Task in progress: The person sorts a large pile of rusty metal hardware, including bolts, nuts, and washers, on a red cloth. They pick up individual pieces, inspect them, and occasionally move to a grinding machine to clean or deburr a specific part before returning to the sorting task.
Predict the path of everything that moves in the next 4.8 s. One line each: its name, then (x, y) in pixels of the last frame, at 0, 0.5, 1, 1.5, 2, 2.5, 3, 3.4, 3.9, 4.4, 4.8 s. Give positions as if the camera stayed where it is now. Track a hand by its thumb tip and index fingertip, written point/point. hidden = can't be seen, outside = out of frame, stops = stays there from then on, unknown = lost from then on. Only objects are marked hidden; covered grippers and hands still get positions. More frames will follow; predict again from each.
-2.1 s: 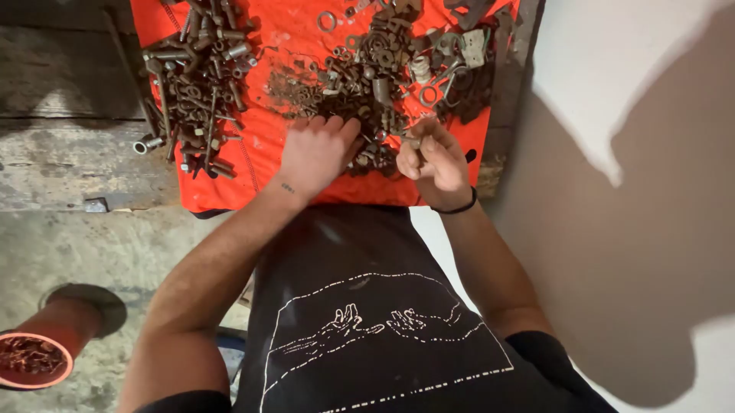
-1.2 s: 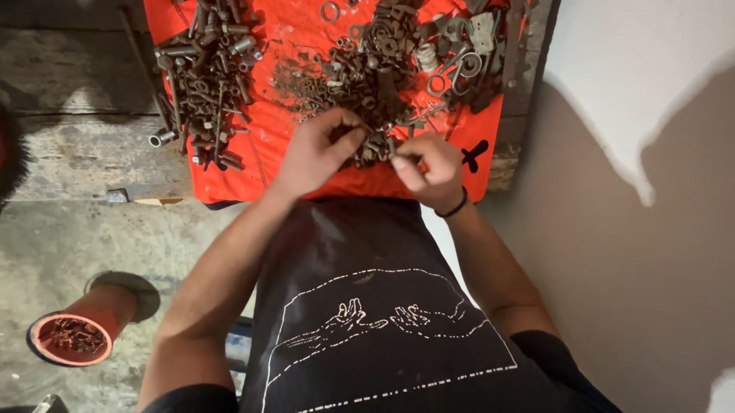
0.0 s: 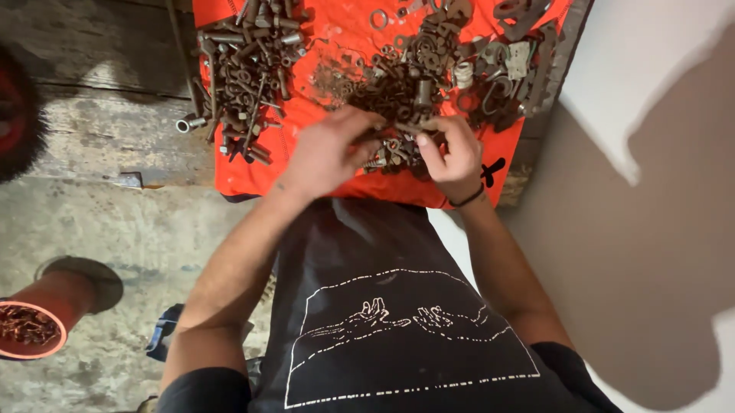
small rusty fastener: (409, 127) (332, 115) (351, 124) (368, 133) (385, 142) hidden hidden hidden hidden hidden hidden
thick rusty bolt: hidden hidden hidden hidden hidden hidden hidden (381, 120) (351, 109) (320, 98) (294, 89)
left hand: (375, 146)/(376, 120) (328, 124)/(340, 110) (340, 124)/(372, 117) (345, 122)/(366, 126) (374, 141)/(387, 146) (266, 58)/(263, 48) (269, 69)/(264, 47) (360, 151)/(360, 133) (293, 98)/(285, 84) (277, 75)/(270, 43) (340, 139)/(338, 119)
right hand: (422, 135)/(429, 125) (414, 130)/(431, 99) (429, 119)/(429, 105) (408, 133)/(420, 114) (391, 156)/(403, 119) (391, 123)/(389, 96) (398, 121)/(406, 112) (388, 127)/(393, 116) (408, 129)/(408, 113) (445, 99)/(450, 83) (390, 88)/(398, 71)

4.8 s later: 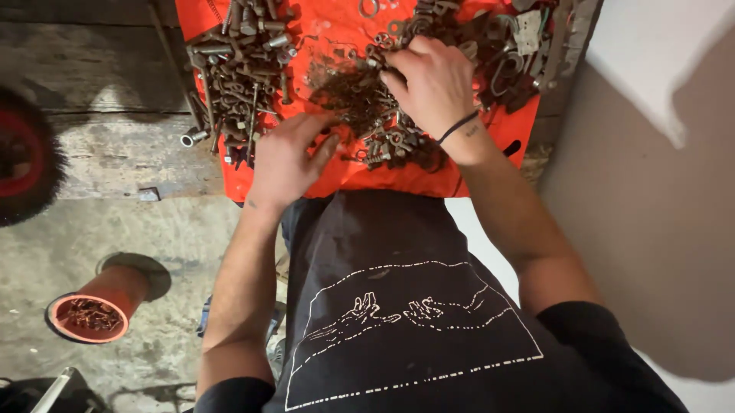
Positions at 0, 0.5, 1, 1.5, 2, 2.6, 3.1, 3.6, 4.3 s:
rusty hex-head bolt: hidden (389, 66) (383, 97) (283, 105) hidden hidden hidden hidden hidden
left hand: (333, 138)/(329, 116) (346, 147)/(344, 127) (354, 148)/(353, 127) (298, 108)/(289, 98) (247, 94)/(233, 71) (311, 90)/(305, 55) (257, 31)/(252, 8) (343, 190)/(346, 177) (339, 168)/(338, 149)
right hand: (382, 76)/(389, 57) (382, 68)/(394, 59) (393, 107)/(389, 102) (369, 104)/(365, 86) (373, 78)/(375, 68) (379, 98)/(378, 80) (398, 82)/(397, 70) (375, 43)/(377, 34) (381, 48)/(378, 42)

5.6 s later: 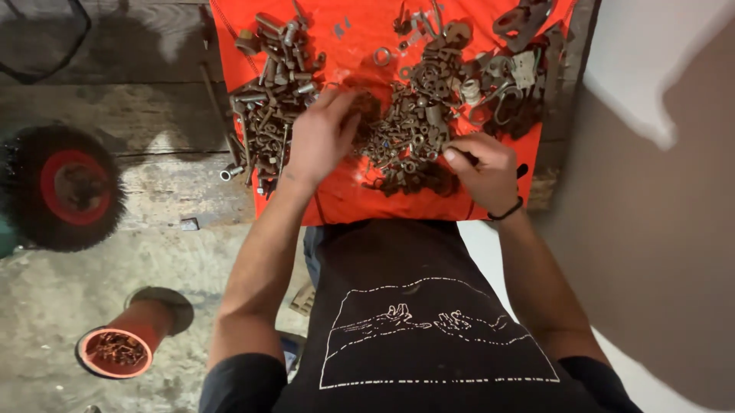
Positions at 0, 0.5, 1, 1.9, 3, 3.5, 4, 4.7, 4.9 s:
small copper scrap: hidden hidden hidden (373, 200) (369, 189) (402, 225) (293, 310) hidden hidden
left hand: (357, 116)/(360, 94) (361, 97)/(361, 87) (368, 177)/(366, 165) (371, 206)/(372, 199) (359, 184)/(358, 183) (385, 238)/(388, 231) (296, 309)/(294, 279) (171, 357)/(174, 352) (120, 396)/(128, 394)
right hand: (448, 154)/(449, 148) (425, 132)/(425, 124) (397, 82)/(400, 76) (394, 142)/(390, 127) (391, 193)/(389, 142) (415, 222)/(416, 219) (284, 322)/(284, 315) (184, 350)/(173, 338) (216, 328)/(209, 313)

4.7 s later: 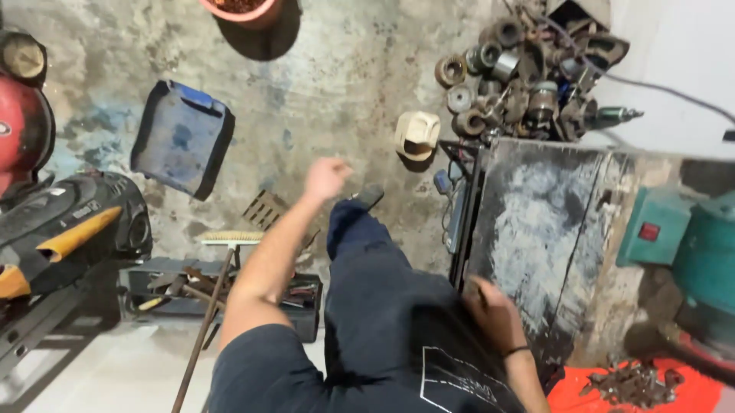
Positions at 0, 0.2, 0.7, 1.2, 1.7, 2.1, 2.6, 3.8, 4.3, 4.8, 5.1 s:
left hand: (351, 171)/(349, 168) (269, 61)/(263, 65) (272, 48)/(270, 57) (425, 260)/(425, 255) (495, 263)/(496, 252) outside outside (545, 270)/(543, 269) outside (367, 170)/(364, 169) (466, 279)/(460, 271)
right hand: (467, 292)/(473, 275) (471, 311)/(476, 294) (473, 326)/(476, 317) (496, 357)/(501, 345) outside outside outside (575, 370)/(581, 366) (496, 311)/(499, 300) (477, 320)/(477, 311) (474, 360)/(480, 351)

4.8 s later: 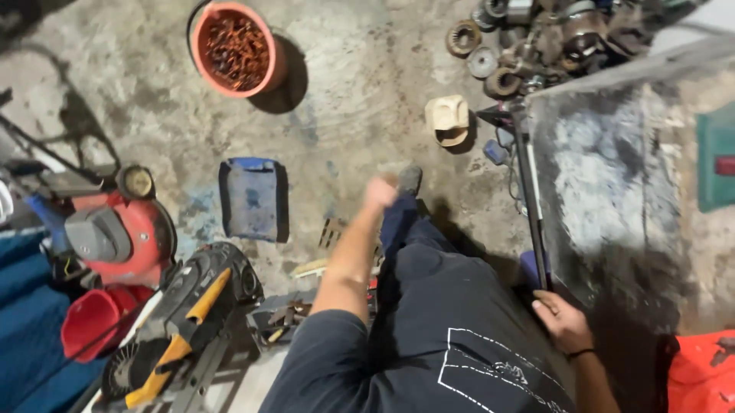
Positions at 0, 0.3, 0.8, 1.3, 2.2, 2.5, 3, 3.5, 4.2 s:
left hand: (395, 188)/(393, 187) (515, 265)/(509, 257) (620, 327)/(620, 312) outside outside outside outside outside outside
right hand: (538, 303)/(539, 293) (550, 342)/(556, 330) (610, 404)/(618, 392) outside outside outside outside outside outside

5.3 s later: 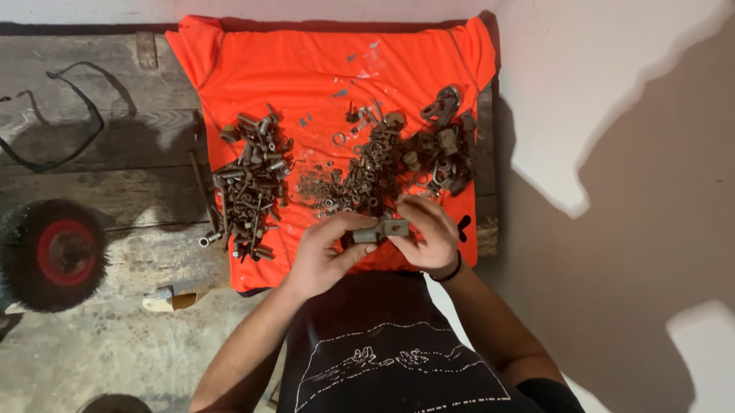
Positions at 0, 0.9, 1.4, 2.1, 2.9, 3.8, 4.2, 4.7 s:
bent grey metal bracket: (381, 231) (371, 240) (374, 246) (370, 244) (372, 239) (372, 239) (373, 253) (371, 242)
left hand: (372, 248)/(371, 221) (370, 258)/(361, 229) (374, 262)/(366, 234) (375, 265)/(373, 228) (366, 258)/(367, 224) (375, 261)/(368, 230) (378, 269)/(372, 237) (371, 261)/(365, 229)
right hand: (390, 229)/(403, 209) (389, 254)/(397, 223) (396, 253)/(401, 237) (402, 250)/(402, 224) (427, 227)/(419, 175) (387, 237)/(380, 224) (386, 236)/(394, 237) (395, 240)/(379, 237)

